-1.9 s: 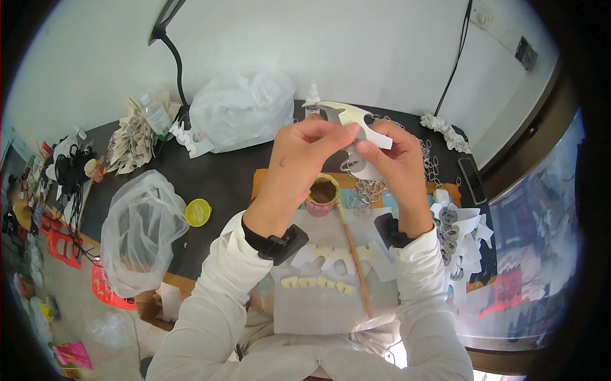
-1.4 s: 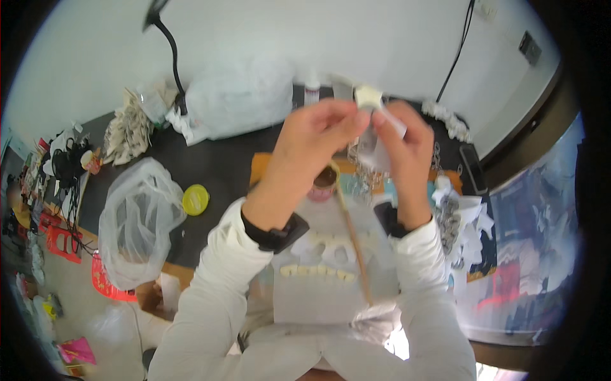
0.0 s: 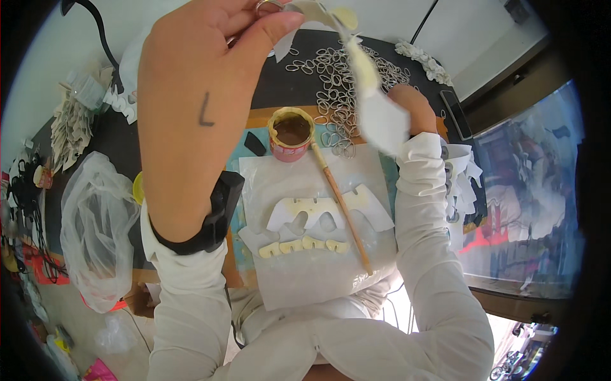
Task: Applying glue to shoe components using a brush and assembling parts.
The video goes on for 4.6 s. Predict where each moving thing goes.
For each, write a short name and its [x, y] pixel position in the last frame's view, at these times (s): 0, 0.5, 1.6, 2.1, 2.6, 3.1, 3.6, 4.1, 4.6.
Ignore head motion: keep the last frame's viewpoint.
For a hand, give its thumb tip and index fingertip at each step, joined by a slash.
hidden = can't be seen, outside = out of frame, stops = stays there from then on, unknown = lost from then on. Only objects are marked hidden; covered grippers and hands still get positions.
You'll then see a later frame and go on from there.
white notched shoe panel with glued tabs: [349, 43] [349, 74] [339, 79] [350, 85] [351, 64] [365, 61] [355, 61] [319, 83] [318, 109]
silver oval metal ring: hidden hidden [344, 67] [356, 75] [349, 67] [350, 62] [331, 46] [338, 58] [337, 68]
left hand: [300, 22]/[284, 14] [311, 66]/[296, 58] [332, 75]/[315, 63] [341, 86]/[325, 75] [325, 57]/[319, 46] [332, 54]/[333, 46] [333, 60]/[327, 48] [333, 55]/[323, 65] [335, 49]/[327, 67]
right hand: [386, 117]/[393, 106] [390, 92]/[393, 82] [359, 69]/[347, 51] [357, 60]/[356, 50] [385, 43]/[393, 29] [365, 56]/[371, 47] [418, 71]/[420, 63] [359, 67]/[355, 55] [362, 64]/[361, 68]

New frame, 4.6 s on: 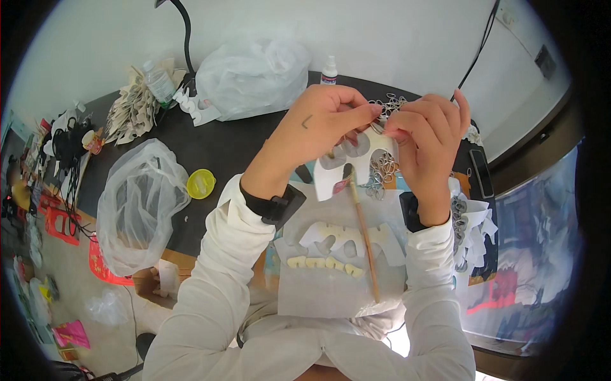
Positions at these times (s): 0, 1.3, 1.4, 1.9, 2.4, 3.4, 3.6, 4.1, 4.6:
white notched shoe panel with glued tabs: [359, 154] [382, 131] [381, 130] [377, 124] [384, 125] [384, 132] [385, 132] [396, 134] [381, 120]
silver oval metal ring: [377, 125] [393, 110] [392, 110] [377, 87] [385, 101] [384, 113] [384, 112] [394, 113] [379, 108]
left hand: [377, 111]/[370, 123] [387, 102]/[379, 112] [386, 102]/[378, 111] [383, 96]/[349, 72] [382, 108]/[365, 100] [380, 112]/[367, 115] [380, 112]/[367, 114] [388, 118]/[375, 115] [370, 108]/[371, 100]
right hand: [395, 124]/[394, 128] [407, 128]/[406, 123] [405, 130]/[404, 126] [396, 129]/[389, 113] [394, 113]/[410, 104] [393, 122]/[405, 111] [396, 121]/[404, 114] [411, 113]/[413, 107] [389, 125]/[408, 108]

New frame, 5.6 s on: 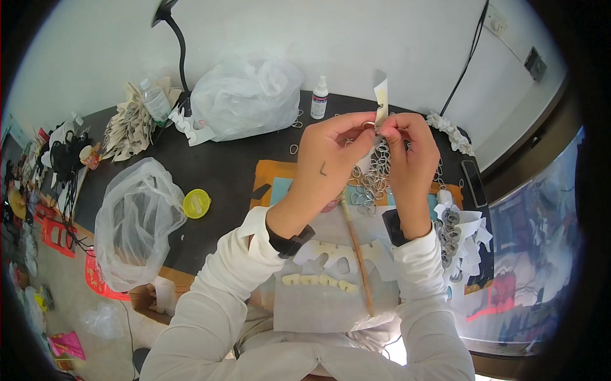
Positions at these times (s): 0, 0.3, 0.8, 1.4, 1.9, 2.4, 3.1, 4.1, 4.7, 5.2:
white notched shoe panel with glued tabs: [372, 145] [375, 157] [378, 159] [372, 141] [369, 147] [371, 151] [378, 147] [332, 118] [362, 139] [378, 167]
silver oval metal ring: [369, 127] [371, 134] [372, 133] [367, 128] [362, 124] [368, 127] [374, 121] [317, 90] [345, 130] [367, 150]
left hand: [373, 133]/[374, 117] [373, 140]/[377, 121] [385, 141]/[383, 126] [367, 134]/[347, 114] [362, 115]/[355, 113] [366, 122]/[358, 130] [375, 145]/[364, 146] [334, 89]/[329, 88] [353, 140]/[345, 136] [368, 159]/[363, 152]
right hand: [382, 128]/[388, 128] [383, 130]/[390, 128] [391, 123]/[418, 109] [362, 150]/[380, 149] [361, 137]/[375, 150] [368, 137]/[374, 146] [389, 117]/[389, 145] [412, 171]/[413, 166] [452, 130]/[449, 116] [395, 147]/[394, 139]

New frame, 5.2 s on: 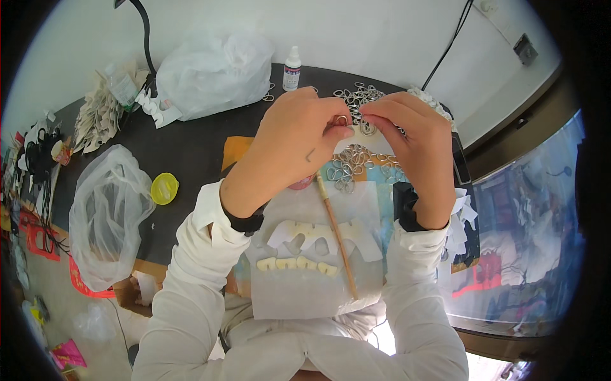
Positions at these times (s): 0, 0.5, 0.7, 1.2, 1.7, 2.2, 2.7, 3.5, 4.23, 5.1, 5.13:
white notched shoe panel with glued tabs: [355, 139] [357, 139] [366, 117] [359, 109] [365, 107] [351, 134] [336, 131] [337, 113] [349, 153] [332, 141] [332, 144]
silver oval metal ring: [342, 121] [338, 119] hidden hidden hidden [328, 112] hidden hidden hidden hidden hidden
silver oval metal ring: [368, 127] [362, 121] [364, 107] [364, 109] [364, 111] [354, 105] [352, 100] [347, 90] [356, 102] [348, 99] [347, 99]
left hand: [343, 130]/[338, 123] [356, 135]/[340, 127] [354, 124]/[341, 114] [344, 122]/[353, 115] [356, 115]/[353, 101] [354, 121]/[346, 118] [355, 107]/[345, 120] [337, 79]/[333, 88] [347, 87]/[343, 110] [346, 98]/[337, 110] [347, 100]/[339, 112]
right hand: [374, 117]/[373, 108] [371, 115]/[367, 102] [380, 103]/[375, 91] [377, 110]/[377, 105] [380, 113]/[382, 107] [373, 117]/[365, 104] [362, 117]/[365, 114] [360, 118]/[380, 118] [364, 105]/[370, 102] [352, 111]/[361, 108] [350, 110]/[359, 108]

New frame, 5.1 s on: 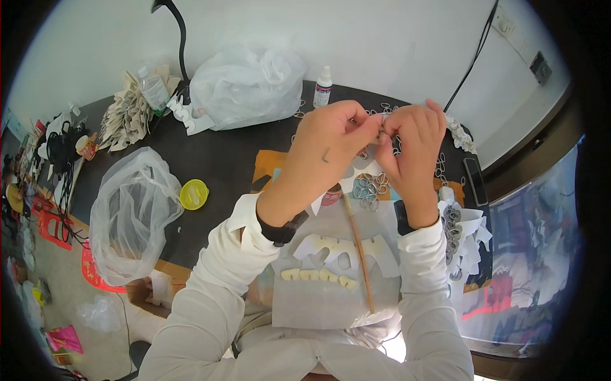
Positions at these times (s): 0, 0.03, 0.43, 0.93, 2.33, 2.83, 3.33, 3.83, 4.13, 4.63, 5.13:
white notched shoe panel with glued tabs: [363, 162] [362, 164] [360, 154] [362, 162] [360, 144] [376, 150] [388, 163] [371, 166] [370, 170] [383, 164] [381, 157]
silver oval metal ring: [379, 123] [379, 123] [376, 122] [381, 122] [367, 100] [381, 117] [391, 121] [382, 122] [382, 128] [382, 126] [377, 131]
left hand: [377, 122]/[368, 132] [378, 124]/[370, 134] [372, 107]/[364, 124] [379, 117]/[369, 132] [373, 109]/[349, 85] [377, 122]/[365, 123] [389, 121]/[377, 128] [379, 124]/[382, 116] [373, 132]/[380, 118] [380, 132]/[376, 106] [373, 136]/[372, 104]
right hand: [382, 134]/[390, 132] [380, 133]/[389, 132] [386, 135]/[388, 128] [385, 129]/[394, 132] [389, 137]/[379, 125] [384, 129]/[401, 116] [400, 122]/[408, 117] [399, 129]/[407, 124] [401, 125]/[405, 125] [405, 118]/[410, 108] [395, 133]/[399, 125]

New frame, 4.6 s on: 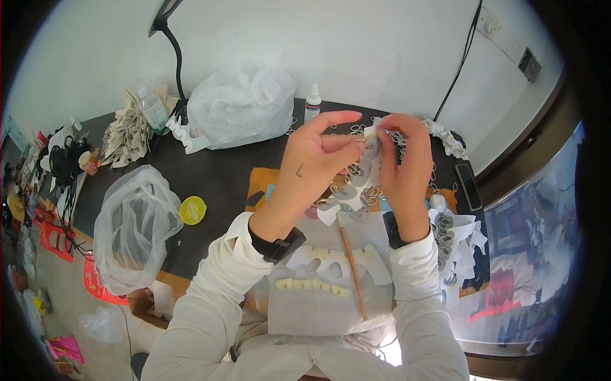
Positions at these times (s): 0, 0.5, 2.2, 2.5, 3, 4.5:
white notched shoe panel with glued tabs: [363, 177] [361, 170] [361, 188] [383, 168] [358, 163] [370, 139]
silver oval metal ring: [361, 141] [357, 146] [351, 180] [359, 150] [352, 127] hidden
left hand: [358, 147]/[356, 123] [353, 151]/[352, 121] [321, 107]/[319, 109] [368, 151]/[361, 128] [355, 138]/[358, 128] [359, 133]/[356, 131]
right hand: [383, 133]/[386, 122] [375, 146]/[377, 140] [367, 194]/[367, 194] [377, 160]/[369, 158] [377, 146]/[397, 135] [385, 140]/[389, 117]

